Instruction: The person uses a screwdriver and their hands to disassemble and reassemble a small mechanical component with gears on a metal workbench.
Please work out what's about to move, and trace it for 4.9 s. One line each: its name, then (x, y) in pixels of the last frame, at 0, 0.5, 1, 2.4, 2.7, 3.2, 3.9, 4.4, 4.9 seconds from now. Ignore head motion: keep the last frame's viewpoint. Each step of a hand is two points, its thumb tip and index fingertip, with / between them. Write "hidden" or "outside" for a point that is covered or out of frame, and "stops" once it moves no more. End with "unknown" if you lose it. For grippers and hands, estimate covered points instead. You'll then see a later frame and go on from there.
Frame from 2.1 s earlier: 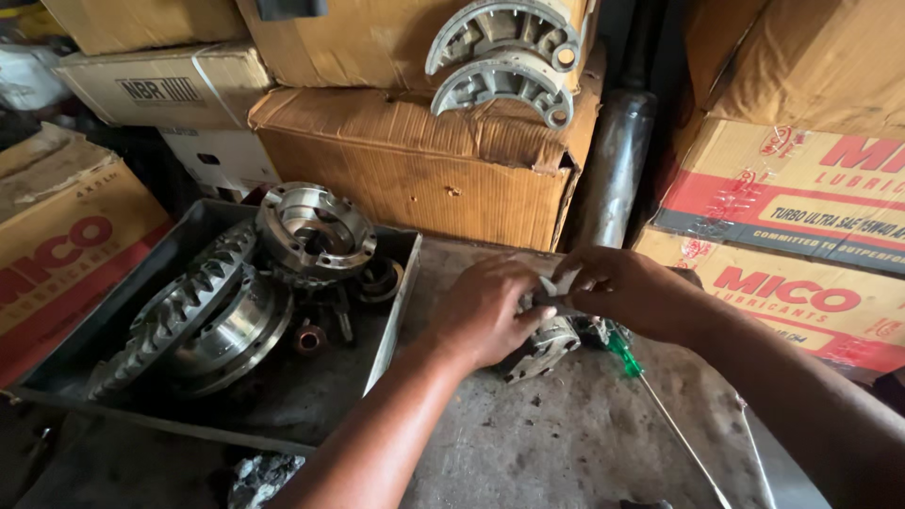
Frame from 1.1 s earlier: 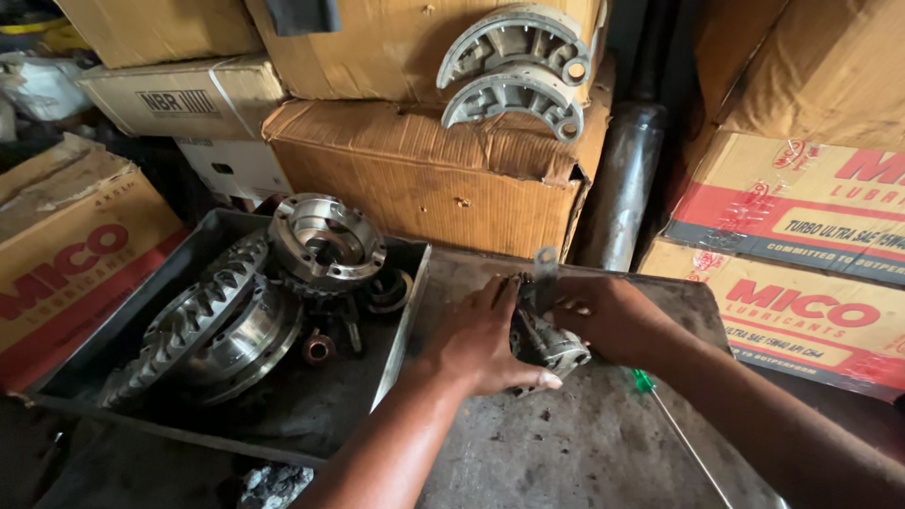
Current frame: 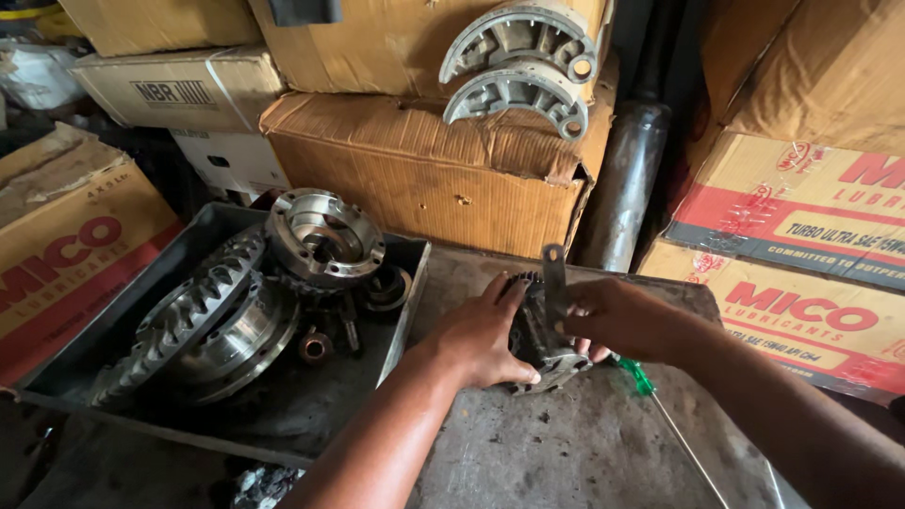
flat metal scraper blade with hole: (556, 293) (564, 299) (570, 306) (575, 303) (573, 303) (566, 297) (566, 294) (558, 302) (546, 280)
left hand: (531, 387)/(515, 275) (537, 389)/(509, 275) (531, 389)/(511, 274) (532, 379)/(516, 276) (534, 381)/(517, 275) (536, 382)/(517, 278) (549, 384)/(523, 277) (543, 377)/(516, 276) (538, 378)/(517, 272)
right hand: (559, 326)/(552, 313) (564, 334)/(563, 336) (564, 339)/(556, 338) (578, 332)/(568, 334) (571, 337)/(560, 334) (568, 323)/(556, 327) (556, 322)/(550, 311) (557, 323)/(552, 303) (551, 298)/(541, 284)

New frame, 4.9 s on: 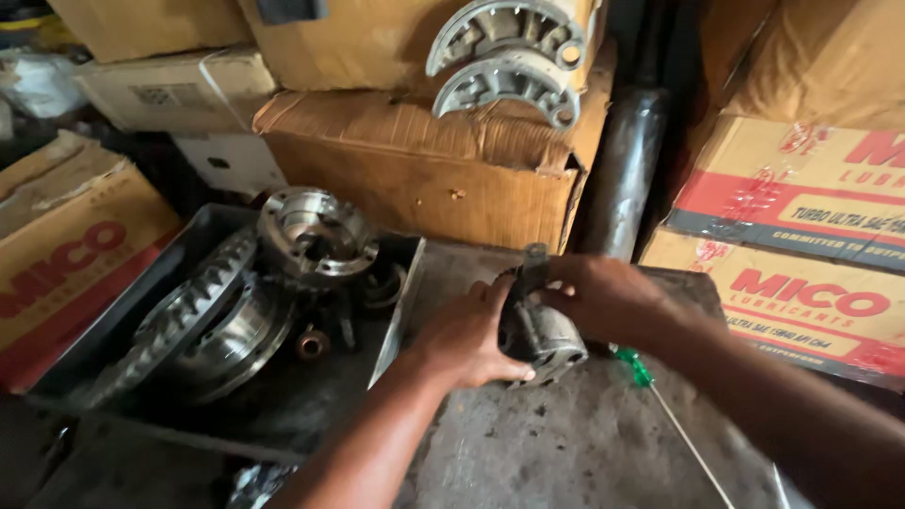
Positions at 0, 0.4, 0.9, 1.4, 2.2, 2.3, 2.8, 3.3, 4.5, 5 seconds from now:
flat metal scraper blade with hole: (533, 279) (545, 285) (538, 284) (535, 307) (550, 285) (545, 288) (542, 291) (543, 296) (549, 297) (532, 300)
small metal gear pump: (539, 331) (534, 336) (532, 334) (527, 333) (526, 333) (525, 334) (524, 334) (524, 334) (523, 332) (515, 330)
right hand: (538, 297)/(528, 283) (540, 318)/(534, 311) (541, 314)/(536, 302) (550, 345)/(537, 326) (551, 321)/(547, 320) (544, 323)/(541, 319) (536, 324)/(540, 319) (535, 327)/(537, 329) (544, 328)/(544, 335) (532, 333)/(531, 323)

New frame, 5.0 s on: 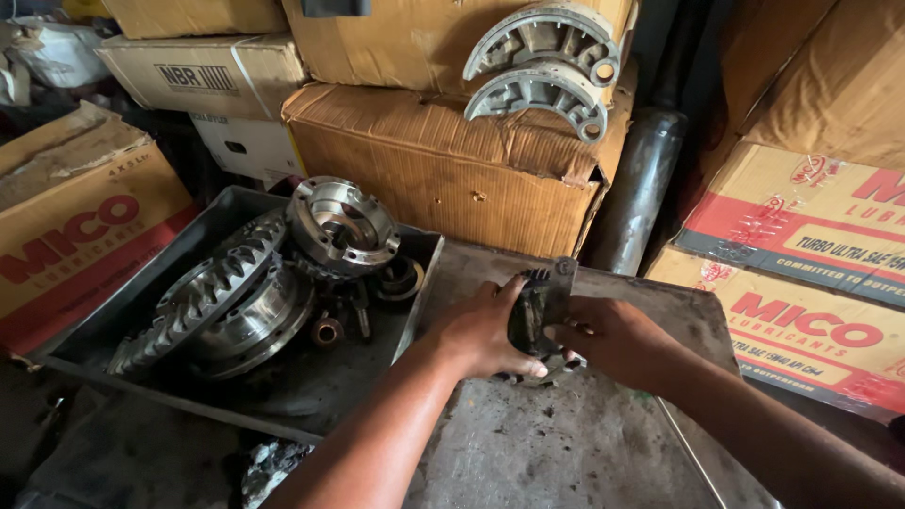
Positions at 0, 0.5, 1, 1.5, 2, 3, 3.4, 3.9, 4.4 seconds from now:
flat metal scraper blade with hole: (557, 301) (578, 297) (555, 294) (557, 300) (554, 282) (567, 276) (562, 284) (574, 277) (577, 275)
right hand: (556, 333)/(553, 324) (575, 323)/(573, 333) (553, 324)/(547, 325) (559, 329)/(563, 337) (553, 311)/(551, 318) (558, 306)/(560, 308) (560, 319)/(560, 319) (565, 308)/(565, 312) (565, 304)/(565, 308)

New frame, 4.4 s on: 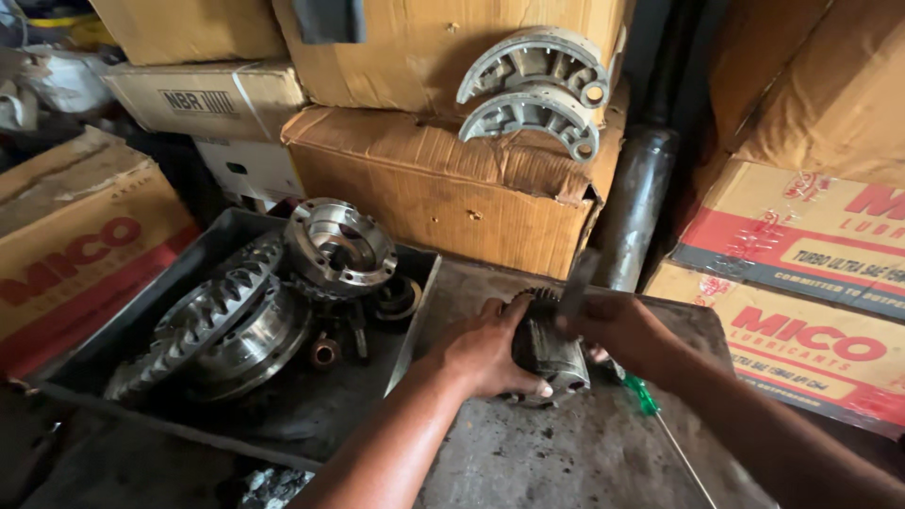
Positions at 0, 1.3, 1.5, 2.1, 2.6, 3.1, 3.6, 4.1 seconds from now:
flat metal scraper blade with hole: (574, 293) (555, 282) (558, 285) (553, 293) (558, 291) (565, 288) (554, 281) (565, 286)
left hand: (540, 396)/(524, 285) (544, 400)/(534, 291) (544, 400)/(531, 292) (541, 397)/(525, 293) (545, 396)/(532, 290) (556, 390)/(544, 300) (555, 397)/(542, 299) (548, 391)/(536, 299)

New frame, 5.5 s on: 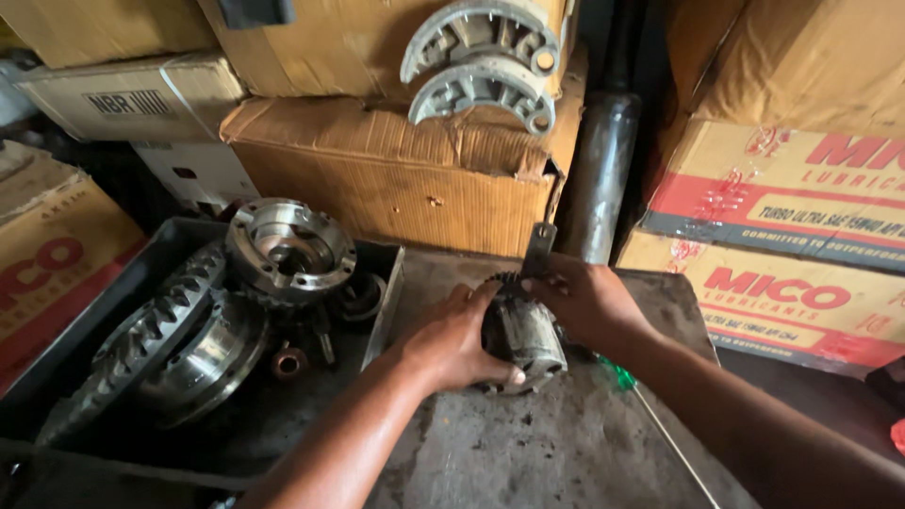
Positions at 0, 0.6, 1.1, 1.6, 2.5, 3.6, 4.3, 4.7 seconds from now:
flat metal scraper blade with hole: (536, 260) (539, 278) (537, 284) (535, 283) (535, 289) (531, 284) (538, 283) (526, 284)
right hand: (530, 286)/(533, 275) (538, 303)/(539, 298) (534, 304)/(529, 295) (529, 299)/(532, 290) (532, 308)/(541, 301) (525, 296)/(533, 287) (531, 300)/(538, 295) (520, 301)/(528, 292)

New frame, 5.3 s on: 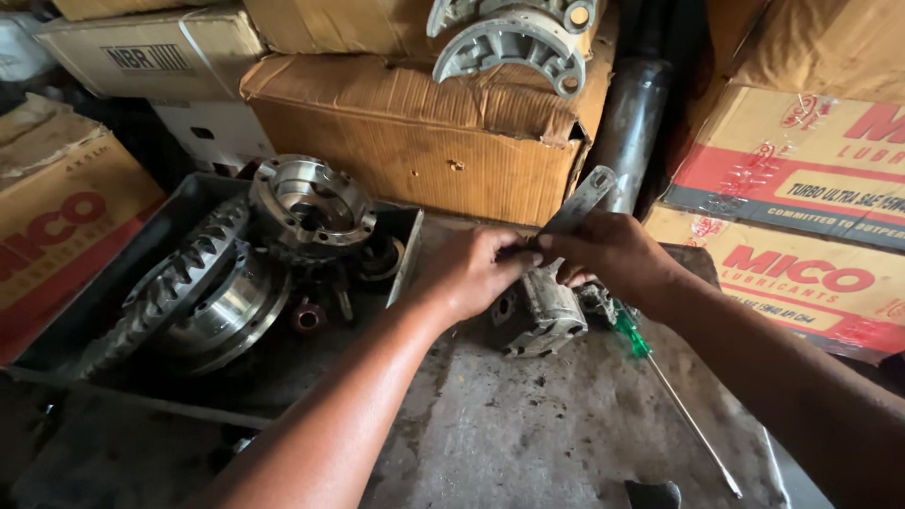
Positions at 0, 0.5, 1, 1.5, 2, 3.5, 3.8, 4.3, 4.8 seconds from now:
flat metal scraper blade with hole: (568, 215) (558, 244) (558, 251) (559, 258) (546, 252) hidden (554, 272) (538, 264) (539, 261)
left hand: (539, 261)/(533, 248) (524, 262)/(519, 253) (509, 270)/(497, 245) (552, 336)/(512, 233) (569, 334)/(512, 241) (550, 332)/(521, 233) (546, 339)/(512, 240) stops
right hand: (550, 242)/(548, 248) (555, 262)/(545, 235) (588, 268)/(585, 264) (561, 272)/(560, 267) (558, 270)/(548, 264) (560, 281)/(563, 271) (554, 294)/(556, 281) (541, 274)/(554, 274) (536, 274)/(538, 264)

